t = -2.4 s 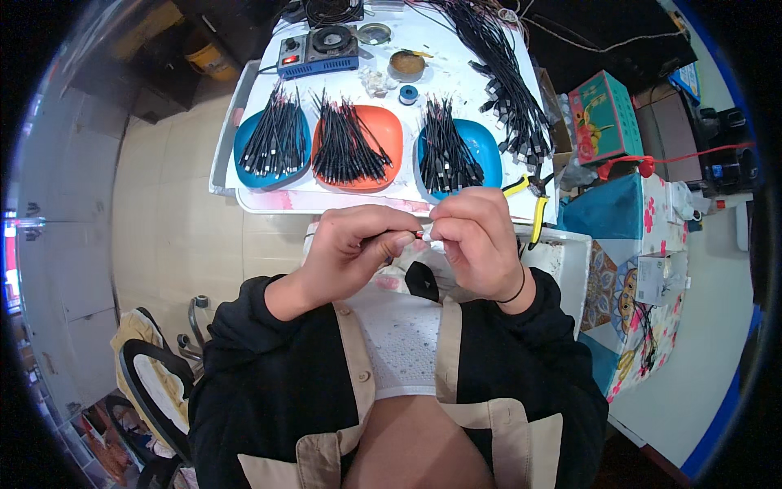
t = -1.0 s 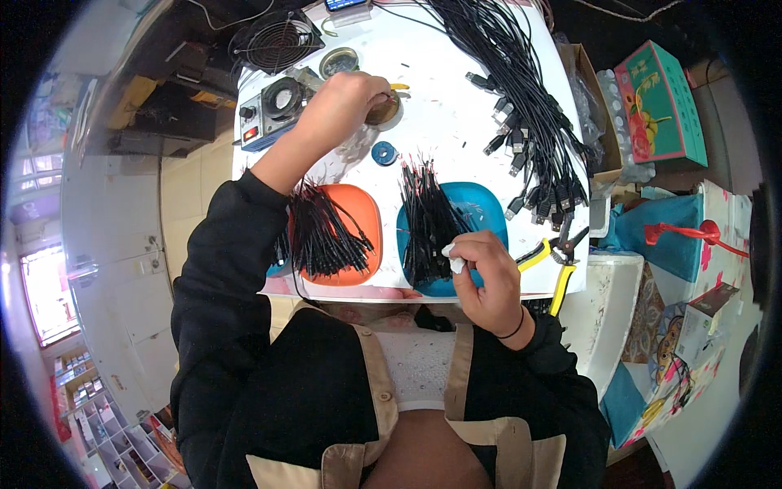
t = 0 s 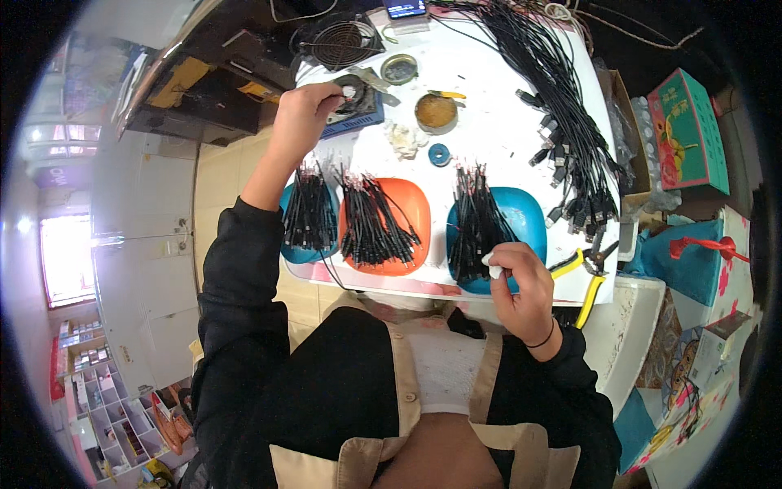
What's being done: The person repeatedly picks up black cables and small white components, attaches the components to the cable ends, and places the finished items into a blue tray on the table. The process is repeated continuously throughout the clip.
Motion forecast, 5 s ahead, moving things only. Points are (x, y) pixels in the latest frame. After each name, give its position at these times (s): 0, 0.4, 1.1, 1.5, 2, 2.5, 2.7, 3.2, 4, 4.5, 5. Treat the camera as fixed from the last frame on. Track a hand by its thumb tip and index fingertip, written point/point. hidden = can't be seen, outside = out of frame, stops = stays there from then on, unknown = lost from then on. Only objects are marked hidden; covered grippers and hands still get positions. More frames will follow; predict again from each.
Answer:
black multi-head cable bundle: (325, 259) (308, 259) (311, 258) (308, 260) (379, 360) (623, 427) (603, 332) (571, 311) hidden hidden hidden
short black cable: hidden hidden hidden hidden hidden hidden hidden hidden (284, 215) (302, 259) (358, 307)
short black cable: hidden hidden hidden hidden hidden hidden hidden hidden (408, 199) (398, 189) (369, 326)
left hand: (340, 100)/(340, 93) (328, 98)/(325, 93) (334, 92)/(335, 87) (333, 91)/(331, 88) (368, 372)/(373, 353) (438, 328)/(446, 320) (420, 318)/(425, 313) (311, 231)/(310, 225) (290, 202)/(286, 201) (287, 224)/(297, 217) (335, 290)/(348, 277)
right hand: (499, 271)/(495, 260) (484, 279)/(479, 267) (481, 278)/(475, 266) (482, 294)/(478, 284) (399, 368)/(396, 327) (628, 449)/(628, 440) (596, 348)/(590, 352) (570, 321)/(575, 330) (413, 199)/(423, 199) (398, 195)/(406, 189) (379, 310)/(377, 299)

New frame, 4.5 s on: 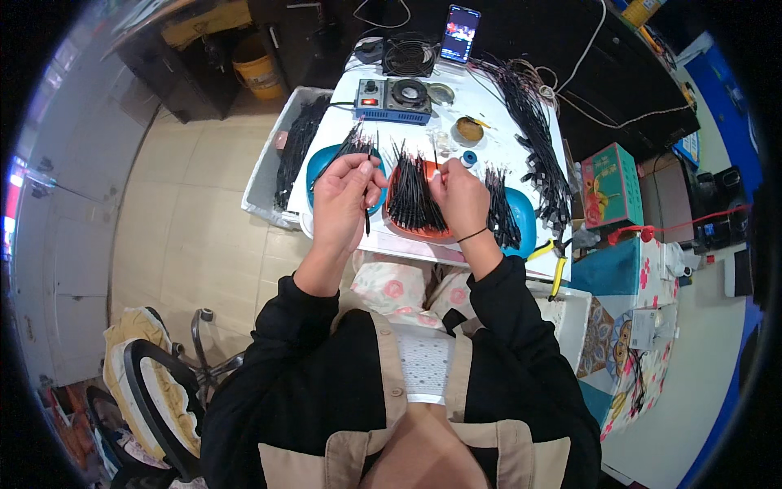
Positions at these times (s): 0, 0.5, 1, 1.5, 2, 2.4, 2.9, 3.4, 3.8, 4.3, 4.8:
short black cable: (365, 202) (444, 238) (470, 258) (463, 256) (463, 254) (463, 266) (466, 278) (463, 282) (463, 272) (454, 248) (452, 242)
short black cable: (437, 174) (449, 258) hidden hidden hidden hidden hidden hidden hidden hidden hidden
left hand: (368, 163)/(376, 161) (446, 211)/(458, 202) (483, 237)/(488, 226) (471, 229)/(476, 220) (468, 231)/(472, 225) (472, 246)/(478, 239) (474, 255)/(486, 250) (469, 268)/(478, 263) (468, 269)/(474, 257) (458, 245)/(462, 243) (462, 216)/(468, 215)
right hand: (437, 178)/(443, 176) (452, 248)/(451, 238) (472, 255)/(479, 251) (468, 254)/(476, 253) (473, 255)/(481, 247) (489, 242)/(490, 234) (488, 254)/(492, 246) (487, 261)/(483, 250) (487, 259)/(482, 247) (497, 230)/(496, 216) (512, 226)/(517, 221)

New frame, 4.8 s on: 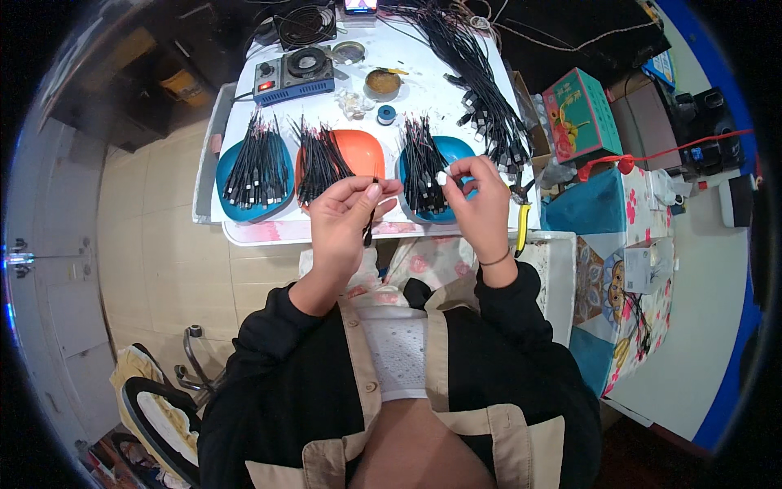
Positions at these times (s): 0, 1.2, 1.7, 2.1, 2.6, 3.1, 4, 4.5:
short black cable: (370, 218) (382, 246) (385, 253) (383, 243) (369, 226) (430, 143) (381, 218) (396, 228)
long black USB cable: hidden hidden hidden hidden (485, 88) (418, 225) (418, 210) (389, 286)
left hand: (375, 186)/(384, 181) (386, 229)/(396, 219) (388, 230)/(403, 223) (389, 232)/(401, 232) (375, 202)/(388, 205) (434, 99)/(449, 110) (387, 213)/(401, 198) (408, 219)/(416, 205)
right hand: (449, 182)/(454, 174) (407, 217)/(405, 209) (414, 218)/(402, 210) (414, 193)/(406, 180) (506, 116)/(511, 118) (422, 273)/(432, 268) (466, 192)/(471, 193) (448, 225)/(452, 208)

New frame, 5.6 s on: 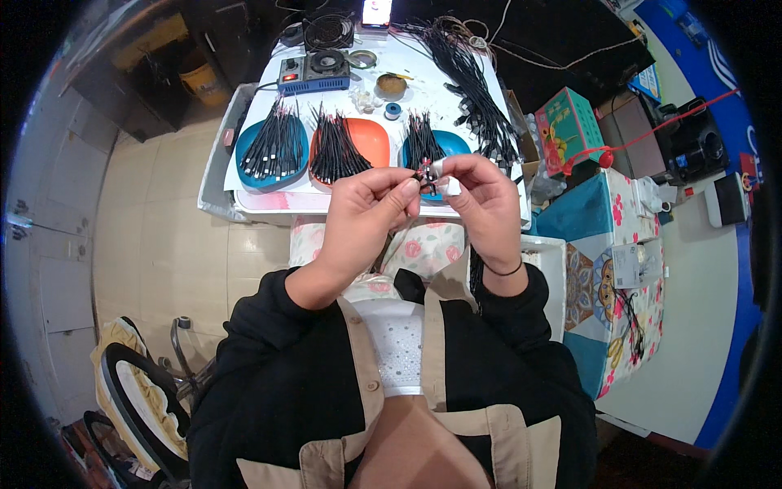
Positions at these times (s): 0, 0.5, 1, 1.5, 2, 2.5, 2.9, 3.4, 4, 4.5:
short black cable: (403, 202) (413, 219) (411, 220) (407, 219) (369, 190) (358, 164) (351, 170) (382, 223) (385, 229) (377, 235)
long black USB cable: (387, 244) (393, 252) (390, 251) (386, 249) (359, 225) (350, 215) (342, 206) hidden hidden hidden
left hand: (412, 183)/(424, 182) (423, 199)/(437, 203) (423, 202)/(436, 205) (418, 201)/(432, 202) (380, 177)/(391, 179) (361, 159)/(368, 166) (356, 159)/(367, 163) (397, 226)/(403, 226) (394, 231)/(402, 235) (397, 236)/(402, 236)
right hand: (447, 180)/(442, 173) (452, 194)/(442, 177) (449, 191)/(434, 181) (440, 187)/(426, 174) (413, 119)/(402, 102) (407, 17)/(399, 12) (427, 66)/(420, 76) (402, 212)/(417, 218) (431, 235)/(423, 210) (428, 225)/(424, 211)

